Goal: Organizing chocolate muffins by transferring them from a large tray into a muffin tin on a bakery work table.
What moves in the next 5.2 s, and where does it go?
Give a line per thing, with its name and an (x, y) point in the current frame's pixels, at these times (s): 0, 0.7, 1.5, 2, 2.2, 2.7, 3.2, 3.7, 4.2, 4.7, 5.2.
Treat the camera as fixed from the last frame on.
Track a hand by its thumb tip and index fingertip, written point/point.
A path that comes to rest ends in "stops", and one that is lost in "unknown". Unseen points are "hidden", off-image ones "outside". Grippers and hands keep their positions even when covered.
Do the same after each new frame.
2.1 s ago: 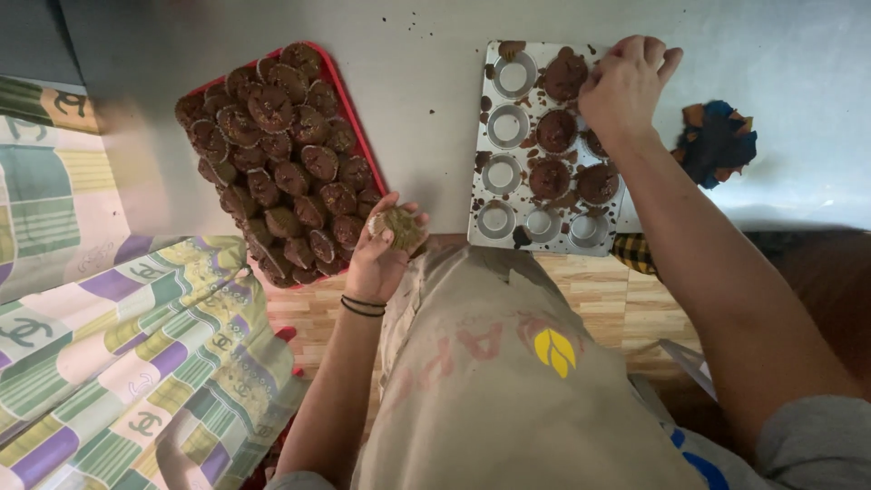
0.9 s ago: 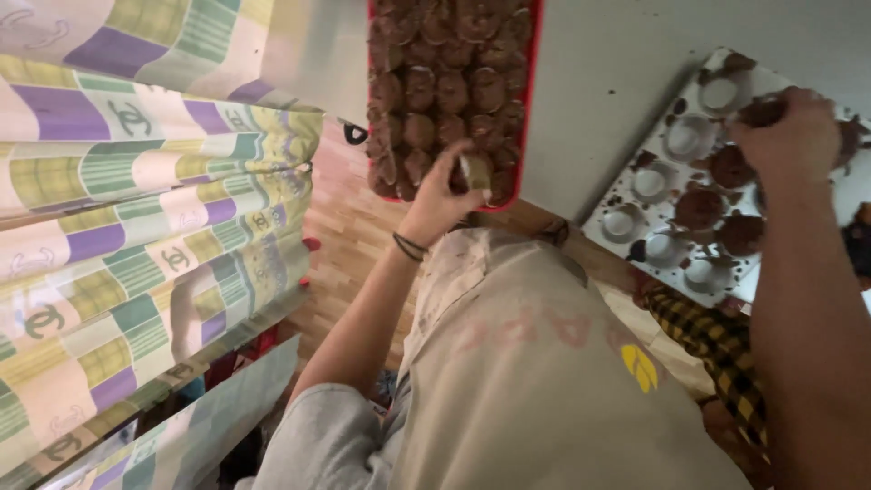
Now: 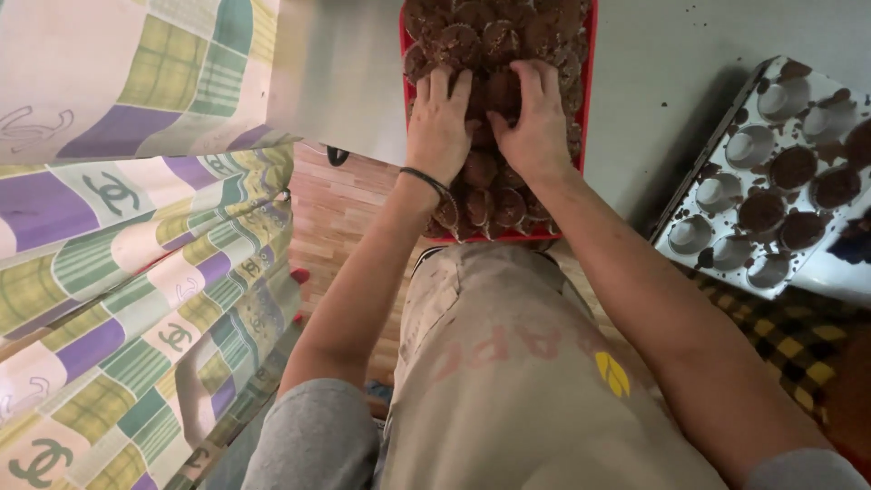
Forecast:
chocolate muffin: (501, 91) (524, 170) (524, 170) (524, 170) hidden hidden hidden hidden hidden hidden hidden
chocolate muffin: (860, 142) (851, 140) (823, 123) (862, 121) (673, 118) (542, 89) hidden hidden hidden hidden hidden
chocolate muffin: (761, 211) (761, 211) (761, 211) (761, 211) (761, 211) (761, 211) (761, 211) (773, 220) (756, 234) stops
chocolate muffin: (800, 230) (800, 230) (800, 230) (800, 230) (800, 230) (800, 230) (800, 230) (798, 236) (805, 234) (812, 241) (814, 242)
left hand: (471, 120)/(465, 70) (513, 193)/(512, 148) (557, 278)/(550, 241) (535, 239)/(534, 200) (530, 177)/(530, 137) (510, 114)/(518, 78) (552, 151)/(571, 94) (747, 247)/(780, 223) (758, 227)/(795, 215) (765, 227)/(793, 223) (761, 228)/(774, 231)
right hand: (491, 114)/(510, 69) (862, 153)/outside (842, 152)/outside outside (673, 140)/(720, 102) (538, 109)/(559, 73) (653, 173)/(673, 143) (787, 251)/(815, 247) (791, 239)/(826, 231) (793, 256)/(845, 243) (794, 269)/(801, 261)

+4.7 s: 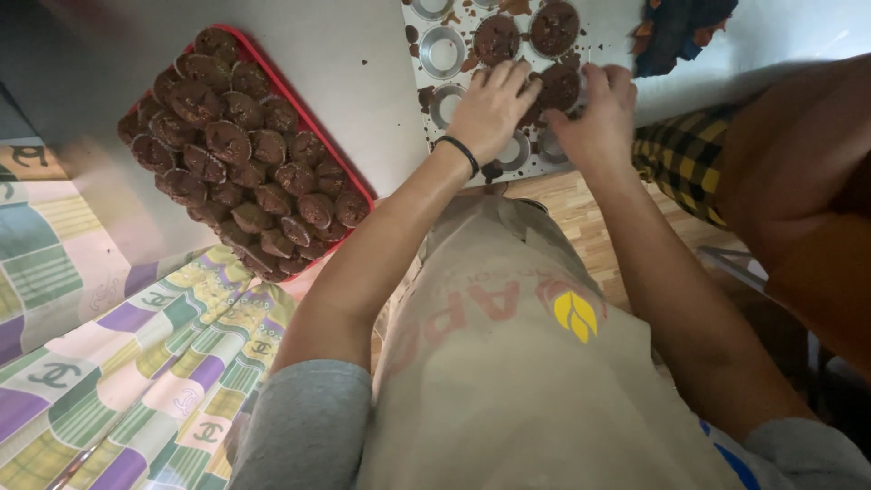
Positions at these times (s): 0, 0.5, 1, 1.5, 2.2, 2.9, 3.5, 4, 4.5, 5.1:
chocolate muffin: (523, 103) (528, 109) (525, 108) (507, 95) (455, 152) (380, 167) (230, 201) (218, 210) hidden hidden
chocolate muffin: (558, 86) (561, 86) (559, 85) (564, 85) (555, 88) (530, 110) (417, 135) (222, 201) hidden hidden
left hand: (511, 100)/(532, 79) (508, 104)/(526, 97) (504, 98)/(521, 96) (489, 117)/(508, 99) (444, 132)/(460, 122) (393, 180)/(389, 156) (243, 207)/(198, 194) (229, 218)/(195, 197) (239, 229)/(212, 199) (475, 99)/(474, 51)
right hand: (551, 112)/(584, 69) (559, 124)/(557, 113) (575, 111)/(569, 110) (596, 107)/(588, 102) (536, 107)/(573, 67) (527, 122)/(533, 85) (413, 157)/(410, 111) (237, 213)/(207, 189) (389, 122)/(381, 86) (536, 40)/outside

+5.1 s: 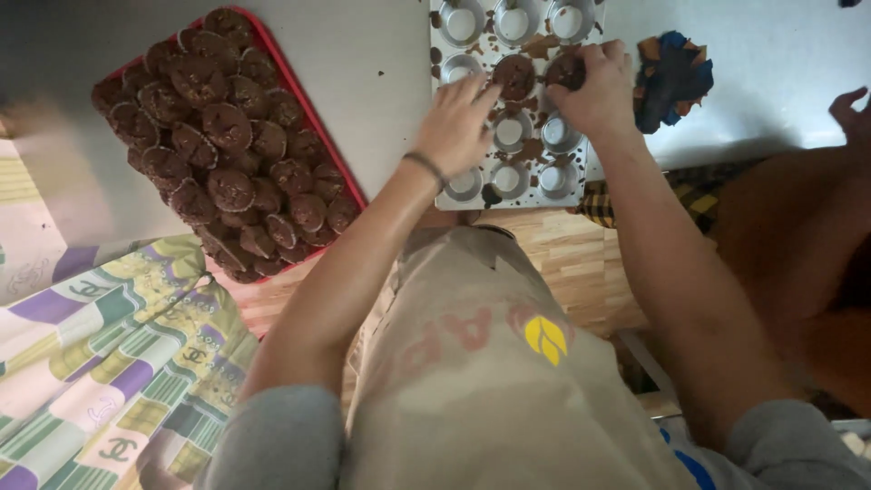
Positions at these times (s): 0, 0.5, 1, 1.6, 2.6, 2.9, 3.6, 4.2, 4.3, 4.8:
chocolate muffin: (513, 76) (528, 78) (527, 79) (405, 176) (260, 229) (270, 213) hidden hidden hidden hidden
chocolate muffin: (566, 72) (564, 78) (565, 84) (559, 91) hidden hidden hidden hidden hidden hidden
left hand: (494, 130)/(500, 86) (511, 90)/(532, 59) (510, 88)/(527, 68) (430, 179)/(421, 151) (282, 240)/(244, 216) (289, 227)/(251, 204) (345, 358)/(331, 350) (323, 346)/(326, 346) (310, 330)/(310, 326) (310, 367)/(305, 351)
right hand: (552, 87)/(578, 54) (557, 95)/(570, 56) (557, 106)/(568, 56) (535, 108)/(541, 78) (296, 182)/(281, 159) (445, 240)/(446, 218) (525, 204)/(517, 198) (466, 324)/(483, 303) (460, 335)/(478, 316) (462, 287)/(464, 265)

